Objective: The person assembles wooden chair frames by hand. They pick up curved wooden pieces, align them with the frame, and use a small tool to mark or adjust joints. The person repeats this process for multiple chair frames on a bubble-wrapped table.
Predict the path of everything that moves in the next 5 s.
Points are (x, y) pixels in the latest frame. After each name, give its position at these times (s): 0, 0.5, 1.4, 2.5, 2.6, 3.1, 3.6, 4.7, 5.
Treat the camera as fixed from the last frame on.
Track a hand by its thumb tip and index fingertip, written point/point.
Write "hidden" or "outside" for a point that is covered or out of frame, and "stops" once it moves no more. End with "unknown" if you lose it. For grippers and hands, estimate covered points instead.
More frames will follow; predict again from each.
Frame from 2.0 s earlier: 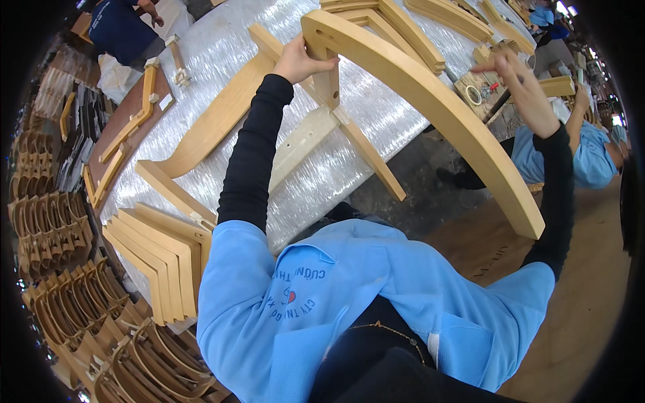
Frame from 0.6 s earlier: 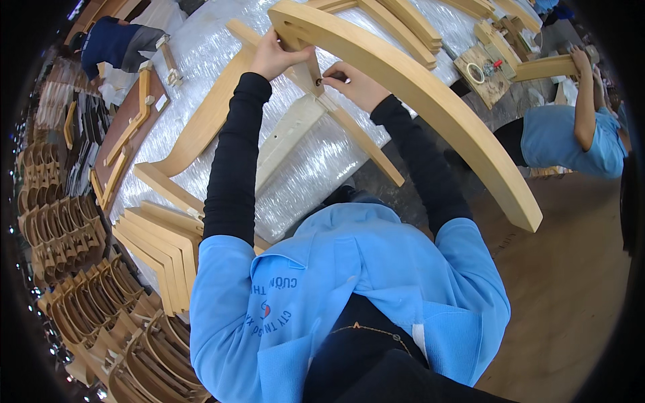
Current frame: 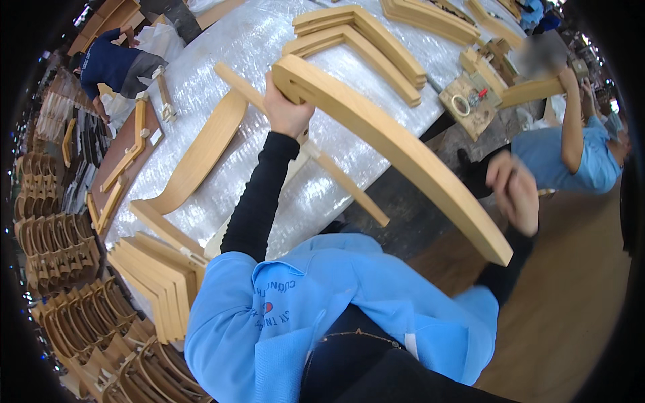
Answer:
curved wooden chair leg: (373, 126) (337, 118) (458, 111) (351, 39) stops
curved wooden chair leg: hidden hidden hidden hidden hidden (180, 270) (180, 270) (188, 259) (176, 265)
thin dark marking tool: (379, 151) (489, 195) (505, 244) (384, 85) (377, 79) (350, 139) (348, 171) (351, 206) (351, 207)
left hand: (313, 89)/(289, 73) (302, 77)/(271, 67) (368, 94)/(360, 66) (193, 280)/(186, 284) (199, 282)/(193, 289) (224, 259)/(205, 271) (216, 266)/(200, 278) (213, 250)/(196, 265) (196, 261)/(195, 264)
right hand: (518, 180)/(500, 180) (448, 198)/(459, 161) (486, 232)/(499, 220) (380, 69)/(387, 55) (369, 80)/(372, 69) (343, 143)/(343, 136) (342, 174)/(340, 169) (344, 211)/(343, 207) (344, 212)/(342, 207)

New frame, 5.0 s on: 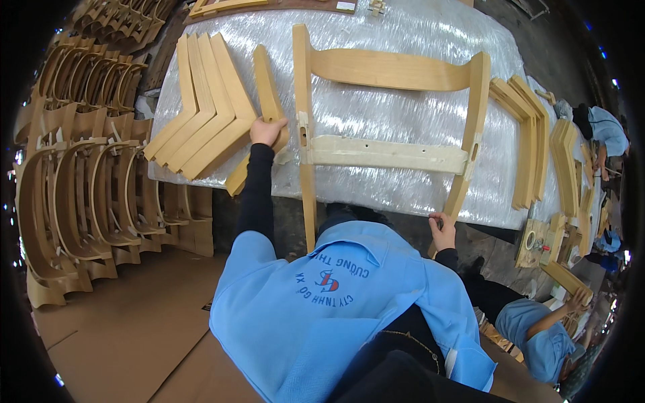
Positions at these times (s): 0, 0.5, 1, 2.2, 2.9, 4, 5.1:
curved wooden chair leg: (270, 103) (150, 130) (202, 147) (230, 195) (239, 193) (250, 209) (243, 201)
thin dark marking tool: (439, 223) (438, 202) (437, 200) (426, 173) (357, 157) hidden (288, 156)
left hand: (282, 121)/(272, 120) (128, 156)/(150, 88) (218, 144)/(153, 138) (253, 160)/(218, 164) (268, 137)/(229, 132) (279, 164)/(241, 148) (286, 186)/(222, 168)
right hand: (431, 220)/(433, 216) (431, 200)/(432, 195) (428, 198)/(429, 192) (415, 172)/(415, 167) (353, 160)/(356, 158) (282, 158)/(285, 146) (311, 151)/(306, 138)

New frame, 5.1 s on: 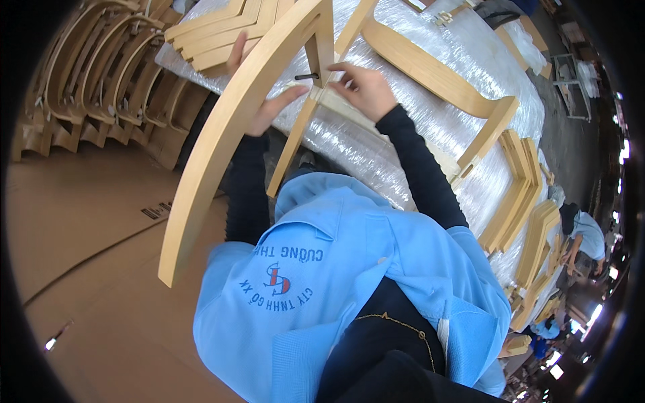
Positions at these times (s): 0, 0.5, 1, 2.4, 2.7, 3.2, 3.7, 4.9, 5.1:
curved wooden chair leg: (247, 91) (221, 26) outside (525, 195) stops
curved wooden chair leg: hidden hidden hidden (279, 13) (280, 24) outside (524, 130) (524, 242) (524, 237)
thin dark marking tool: (310, 77) (434, 149) (535, 250) (484, 204) (459, 201) (490, 195) (530, 259) (504, 295) (502, 290)
left hand: (305, 85)/(261, 34) (258, 7)/outside outside (276, 18)/(258, 14) (285, 56)/(262, 31) outside (514, 106)/(529, 88) (530, 215)/(546, 222) (527, 212)/(544, 219)
right hand: (334, 82)/(335, 70) (292, 99)/(303, 95) (532, 233)/(538, 227) (479, 201)/(484, 206) (455, 194)/(451, 197) (488, 186)/(485, 191) (525, 232)/(554, 229) (502, 282)/(510, 294) (504, 282)/(516, 287)

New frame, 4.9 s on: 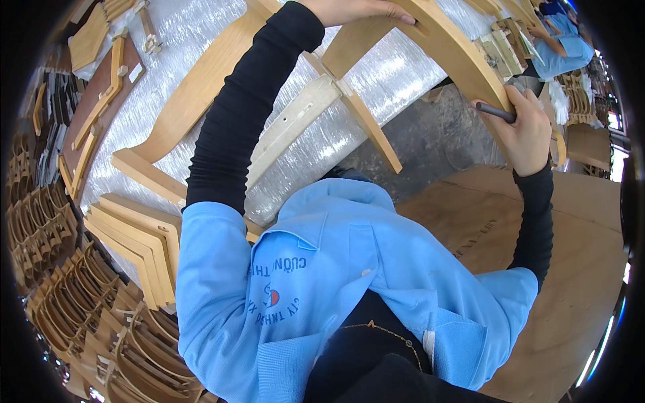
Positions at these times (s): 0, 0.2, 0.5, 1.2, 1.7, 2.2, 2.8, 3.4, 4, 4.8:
curved wooden chair leg: (443, 42) (435, 46) (450, 62) (449, 77) (446, 83) (440, 83) (455, 93) (464, 81) (534, 36) outside
thin dark marking tool: (501, 114) (491, 129) (455, 233) (394, 82) (379, 72) (370, 67) (365, 68) hidden hidden hidden
left hand: (405, 21)/outside (398, 26)/(418, 0) (377, 10)/outside (352, 9)/outside (345, 13)/outside (349, 13)/outside (350, 11)/outside (379, 16)/(367, 11) unknown
right hand: (483, 107)/(504, 102) (483, 118)/(501, 103) (428, 218)/(442, 182) (397, 78)/(392, 84) (384, 68)/(382, 69) (373, 62)/(371, 62) (364, 67)/(365, 63) (551, 189)/(537, 180) (524, 164)/(532, 153) (393, 48)/(394, 44)

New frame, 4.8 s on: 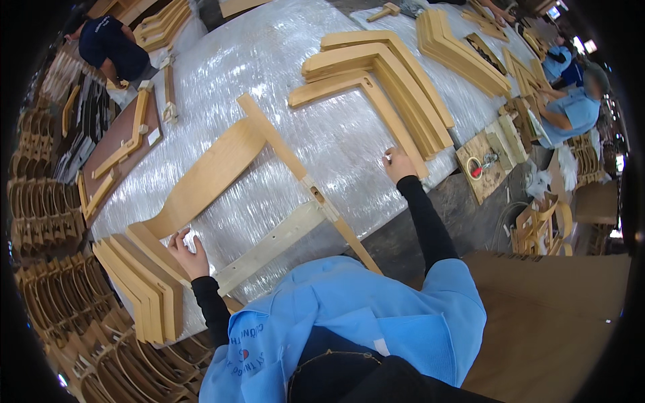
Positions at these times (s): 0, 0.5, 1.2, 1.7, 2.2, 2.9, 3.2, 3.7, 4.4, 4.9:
curved wooden chair leg: hidden hidden (142, 279) (134, 289) (132, 355) (174, 368) (178, 368) (199, 359) (216, 356) (180, 360)
thin dark marking tool: hidden hidden (382, 203) (361, 212) (327, 227) (333, 236) (331, 239) (215, 295) hidden hidden
left hand: (194, 239)/(185, 231) (191, 279)/(186, 271) (189, 280)/(168, 294) (156, 292)/(152, 298) (153, 393)/(108, 358) (154, 355)/(146, 360) (154, 347)/(146, 358) (162, 324)/(146, 344) (166, 333)/(145, 340) (155, 335)/(140, 346)
right hand: (388, 155)/(391, 150) (365, 97)/(372, 94) (357, 182)/(356, 184) (353, 184)/(353, 182) (292, 195)/(290, 192) (305, 199)/(299, 193) (299, 207)/(293, 200) (206, 295)/(212, 280) (193, 324)/(193, 314) (200, 344)/(199, 342)

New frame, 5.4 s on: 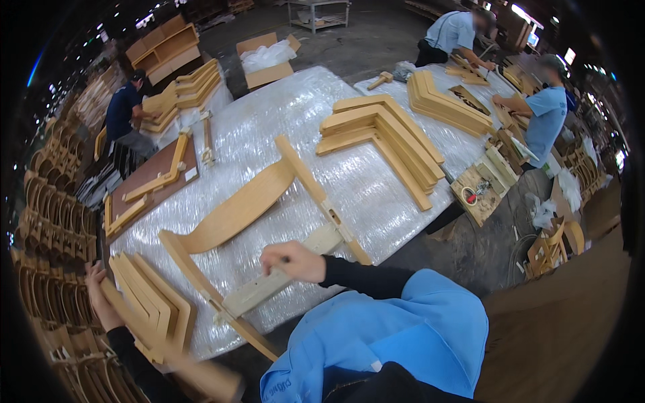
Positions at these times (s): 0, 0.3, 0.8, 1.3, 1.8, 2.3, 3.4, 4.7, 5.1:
curved wooden chair leg: (136, 327) (254, 182) (397, 136) (383, 139) (383, 139) (383, 139) hidden hidden hidden
curved wooden chair leg: hidden hidden hidden (165, 275) (172, 291) (166, 287) (396, 217) (401, 196) (385, 194)
thin dark marking tool: (284, 260) (391, 210) (381, 218) (374, 224) (369, 228) (365, 223) (437, 248) (445, 209) hidden
left hand: (112, 286)/(101, 273) (223, 185)/(232, 163) (351, 164)/(363, 155) (186, 271)/(182, 263) (200, 302)/(185, 311) (183, 318)/(178, 322) (371, 213)/(393, 183) (370, 184)/(383, 152) (350, 186)/(367, 152)
right hand: (265, 259)/(267, 267) (345, 216)/(354, 193) (413, 187)/(428, 186) (406, 174)/(423, 161) (363, 227)/(367, 221) (355, 221)/(360, 218) (411, 250)/(436, 243) (412, 212)/(437, 205) (388, 209)/(415, 201)

